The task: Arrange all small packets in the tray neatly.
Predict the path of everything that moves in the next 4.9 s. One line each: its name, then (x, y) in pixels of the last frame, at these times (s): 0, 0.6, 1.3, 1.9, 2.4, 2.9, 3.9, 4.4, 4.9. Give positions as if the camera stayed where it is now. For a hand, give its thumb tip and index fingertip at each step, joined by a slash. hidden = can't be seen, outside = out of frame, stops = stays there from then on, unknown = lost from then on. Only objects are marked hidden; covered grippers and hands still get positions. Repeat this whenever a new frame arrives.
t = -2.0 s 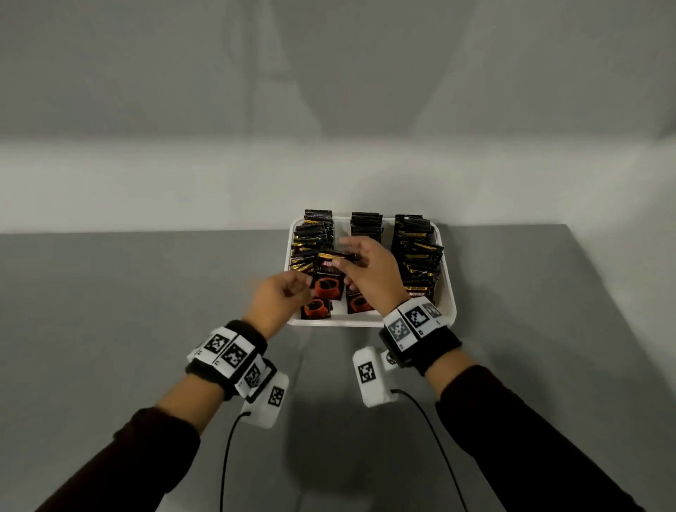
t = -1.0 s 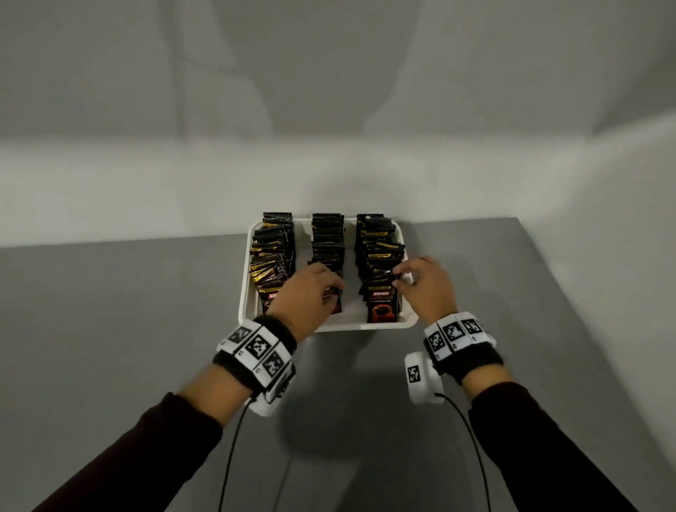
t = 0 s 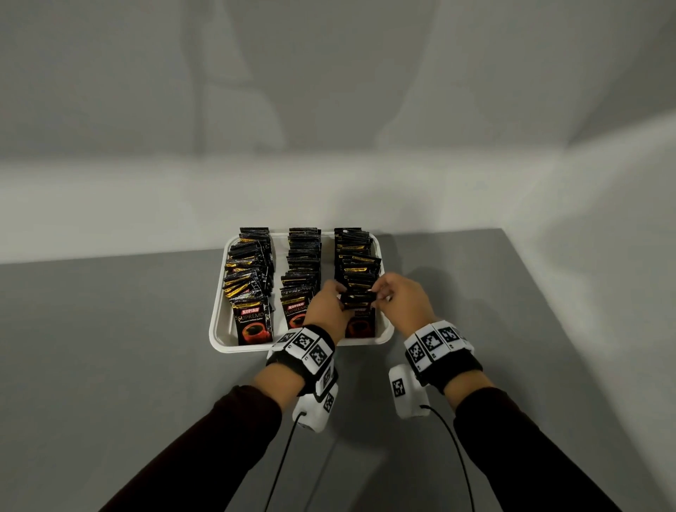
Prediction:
row of black coffee packets: (302, 277) (301, 279) (301, 281) (295, 285) (260, 262) stops
left hand: (350, 311)/(343, 290) (289, 309)/(289, 304) (293, 304)/(290, 292) (294, 311)/(281, 295) (236, 331)/(240, 305) (252, 316)/(261, 309) (221, 252)/(259, 261) (221, 244)/(260, 253) (219, 238)/(262, 250)
right hand: (377, 302)/(372, 294) (351, 303)/(343, 293) (363, 299)/(352, 295) (326, 289)/(321, 286) (256, 332)/(249, 303) (261, 325)/(257, 309) (269, 246)/(236, 257) (267, 234)/(237, 250) (268, 225)/(239, 247)

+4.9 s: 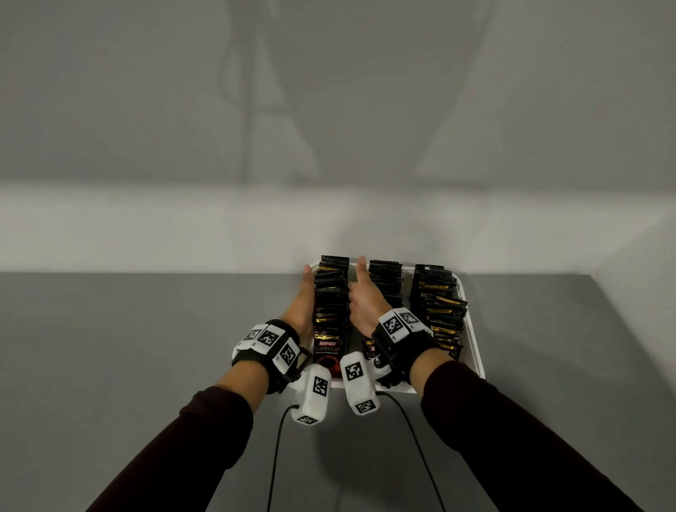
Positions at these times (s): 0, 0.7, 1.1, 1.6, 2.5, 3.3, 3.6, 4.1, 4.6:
row of black coffee packets: (388, 287) (388, 287) (388, 287) (388, 287) (388, 287) (388, 287) (388, 287) (388, 287) (400, 330)
left hand: (309, 268)/(348, 282) (315, 257)/(352, 271) (316, 248)/(352, 269) (309, 261)/(346, 273) (309, 297)/(340, 314) (311, 305)/(340, 316) (311, 306)/(343, 316) (301, 291)/(318, 300) (386, 335)/(381, 320)
right hand: (360, 258)/(324, 277) (359, 257)/(327, 274) (357, 242)/(333, 265) (362, 263)/(330, 281) (359, 295)/(325, 305) (350, 304)/(323, 313) (349, 305)/(321, 313) (409, 288)/(371, 301) (425, 317)/(395, 317)

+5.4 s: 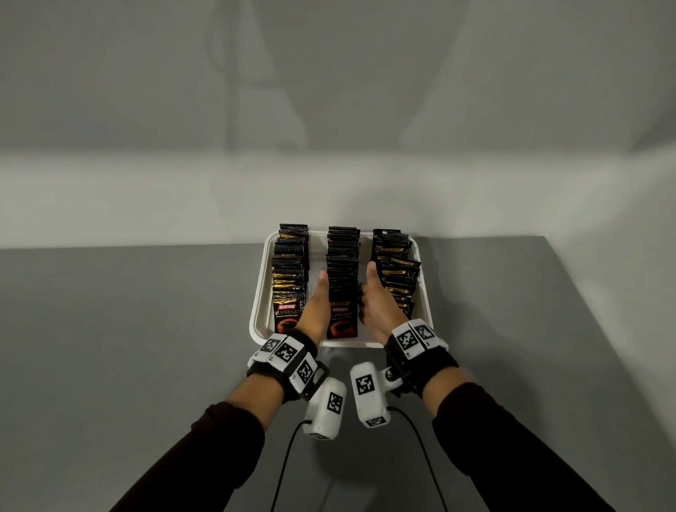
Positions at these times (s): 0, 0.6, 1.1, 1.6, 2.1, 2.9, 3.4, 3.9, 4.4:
left hand: (324, 269)/(346, 279) (326, 255)/(344, 263) (322, 243)/(353, 253) (320, 225)/(350, 240) (329, 217)/(357, 235) (324, 214)/(342, 250) (393, 279)/(405, 284) (393, 263)/(410, 274) (389, 271)/(411, 278)
right hand: (369, 263)/(338, 277) (369, 250)/(338, 263) (367, 240)/(336, 254) (370, 227)/(339, 246) (365, 220)/(334, 240) (397, 213)/(368, 241) (454, 267)/(417, 279) (434, 248)/(394, 259) (432, 265)/(398, 271)

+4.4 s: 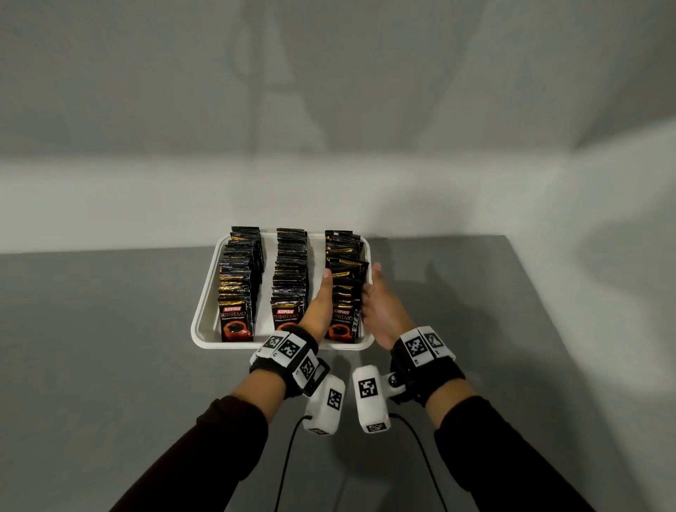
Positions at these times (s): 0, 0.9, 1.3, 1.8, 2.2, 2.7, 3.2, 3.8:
left hand: (330, 271)/(357, 278) (321, 268)/(352, 278) (321, 260)/(349, 276) (320, 259)/(348, 272) (321, 258)/(350, 278) (323, 254)/(350, 269) (328, 245)/(356, 256) (324, 233)/(340, 248)
right hand: (374, 265)/(343, 271) (366, 268)/(334, 278) (383, 236)/(368, 252) (372, 247)/(342, 263) (368, 248)/(337, 268) (365, 245)/(336, 260) (364, 239)/(334, 251) (367, 232)/(337, 246)

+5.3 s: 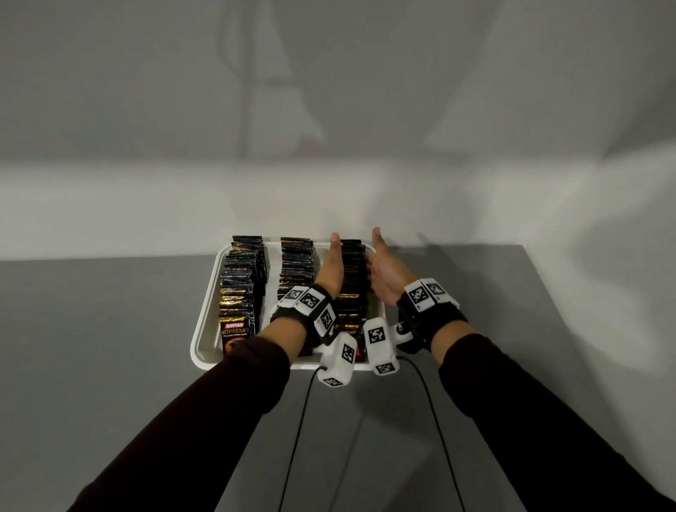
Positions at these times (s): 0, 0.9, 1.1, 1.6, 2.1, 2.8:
left hand: (339, 232)/(367, 253) (339, 242)/(362, 258) (338, 249)/(364, 261) (337, 287)/(363, 287) (333, 300)/(360, 300) (228, 346)/(214, 320)
right hand: (376, 229)/(345, 248) (372, 239)/(339, 254) (372, 245)/(338, 259) (377, 283)/(343, 295) (383, 299)/(344, 311) (381, 355)/(383, 346)

